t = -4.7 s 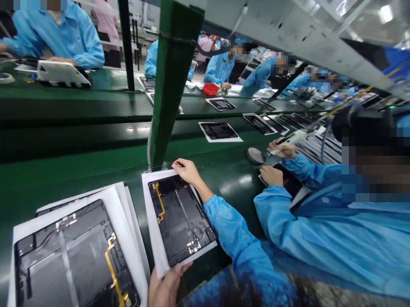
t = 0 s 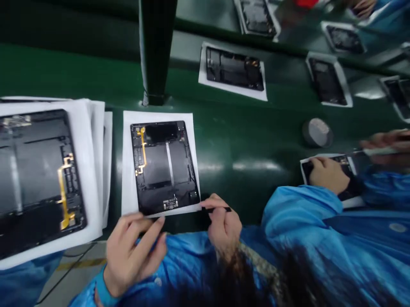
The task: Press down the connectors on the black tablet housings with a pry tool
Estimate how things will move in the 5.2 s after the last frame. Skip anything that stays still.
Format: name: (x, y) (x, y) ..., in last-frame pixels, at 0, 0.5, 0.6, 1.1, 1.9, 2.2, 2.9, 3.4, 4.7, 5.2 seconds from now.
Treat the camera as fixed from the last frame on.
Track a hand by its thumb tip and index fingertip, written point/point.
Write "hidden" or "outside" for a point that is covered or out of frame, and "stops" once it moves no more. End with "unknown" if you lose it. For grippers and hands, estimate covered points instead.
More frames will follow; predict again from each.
black pry tool: (218, 209) (194, 184) (193, 187) (189, 181) (189, 186) (193, 191) (195, 191) (195, 191) (205, 204) (206, 204)
left hand: (158, 239)/(162, 216) (171, 219)/(179, 204) (171, 217)/(180, 203) (171, 217)/(178, 197) (170, 216)/(181, 200) (168, 216)/(180, 201) (168, 218)/(179, 206) (171, 217)/(180, 205) (170, 216)/(178, 208) (173, 215)/(184, 201)
right hand: (210, 203)/(198, 205) (184, 182)/(184, 192) (185, 185)/(186, 196) (183, 182)/(182, 192) (183, 186)/(183, 198) (187, 190)/(185, 200) (187, 191)/(185, 199) (187, 191)/(185, 198) (206, 211)/(194, 206) (196, 201)/(188, 197)

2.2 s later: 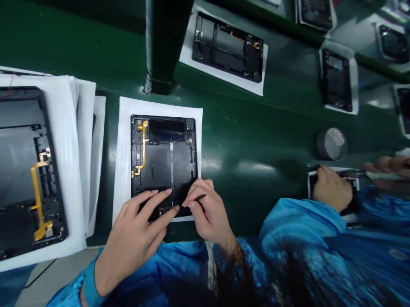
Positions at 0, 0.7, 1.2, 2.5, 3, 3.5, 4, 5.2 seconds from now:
black pry tool: (195, 200) (197, 199) (197, 200) (207, 214) (208, 216) (218, 212) (218, 212) (213, 213)
right hand: (188, 197)/(184, 208) (188, 198)/(185, 207) (188, 198)/(185, 207) (207, 223)/(194, 215) (196, 209)/(189, 206) (204, 207)/(198, 204) (205, 207)/(200, 204) (200, 208)/(194, 205)

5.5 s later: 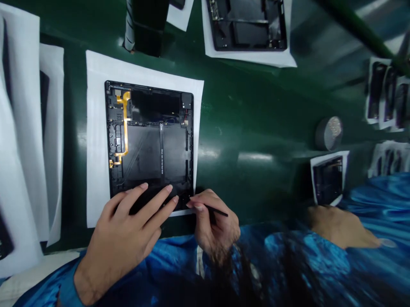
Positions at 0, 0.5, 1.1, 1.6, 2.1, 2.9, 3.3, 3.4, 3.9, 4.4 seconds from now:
black pry tool: (211, 209) (210, 209) (194, 227) (194, 229) (213, 222) (195, 228) (193, 227) (193, 227) (195, 221) (200, 215)
left hand: (158, 224)/(176, 199) (158, 223)/(177, 198) (161, 222)/(178, 196) (161, 223)/(175, 198) (154, 227)/(167, 206) (150, 225)/(166, 208) (149, 229)/(166, 209) (150, 229)/(167, 209) (154, 226)/(166, 207) (155, 223)/(164, 204)
right hand: (195, 201)/(188, 201) (195, 202)/(188, 201) (185, 212)/(177, 209) (183, 215)/(175, 210) (196, 214)/(194, 209) (180, 220)/(177, 218) (179, 218)/(174, 218) (178, 217)/(173, 217) (180, 213)/(174, 215) (183, 209)/(180, 210)

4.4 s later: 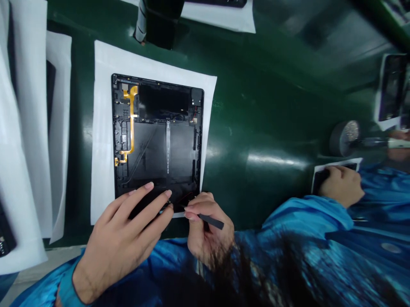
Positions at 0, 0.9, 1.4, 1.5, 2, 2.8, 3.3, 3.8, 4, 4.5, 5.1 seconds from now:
black pry tool: (207, 219) (214, 207) (210, 215) (215, 211) (220, 208) (227, 210) (224, 214) (226, 214) (221, 214) stops
left hand: (160, 224)/(169, 204) (159, 224)/(171, 203) (162, 223)/(171, 202) (161, 222)/(169, 203) (159, 223)/(167, 202) (162, 222)/(175, 200) (162, 220)/(178, 199) stops
right hand: (189, 211)/(186, 213) (197, 202)/(195, 205) (191, 207)/(190, 210) (196, 203)/(194, 206) (201, 200)/(200, 203) (211, 199)/(206, 204) (207, 202)/(203, 205) (208, 202)/(204, 203) (203, 203)/(199, 202) (203, 207)/(200, 205) (201, 206)/(198, 205)

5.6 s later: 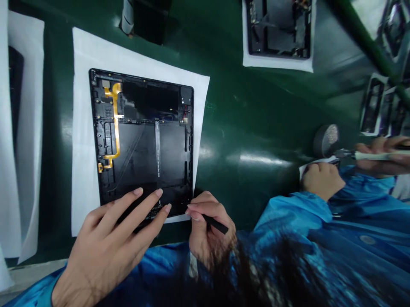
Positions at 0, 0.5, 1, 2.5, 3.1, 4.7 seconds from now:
black tablet housing on white foam sheet: (145, 144) (145, 144) (145, 144) (145, 144) (145, 144) (137, 171)
black pry tool: (211, 222) (210, 221) (209, 222) (196, 233) (210, 216) (210, 174)
left hand: (151, 226)/(165, 201) (148, 229)/(164, 198) (147, 229)/(166, 200) (146, 229)/(162, 210) (149, 226)/(161, 211) (123, 220)/(107, 183)
right hand: (191, 208)/(189, 209) (188, 210)/(187, 210) (190, 211)/(186, 213) (173, 217)/(170, 220) (191, 201)/(180, 215) (194, 155)/(208, 169)

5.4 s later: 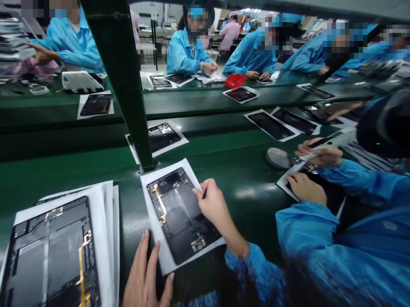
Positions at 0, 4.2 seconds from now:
black tablet housing on white foam sheet: (182, 214) (207, 198)
black pry tool: (204, 194) (202, 234)
black tablet housing on white foam sheet: (50, 260) (155, 221)
left hand: (165, 272)/(157, 242) (140, 255)/(125, 235)
right hand: (197, 188)/(203, 189) (192, 226)/(182, 236)

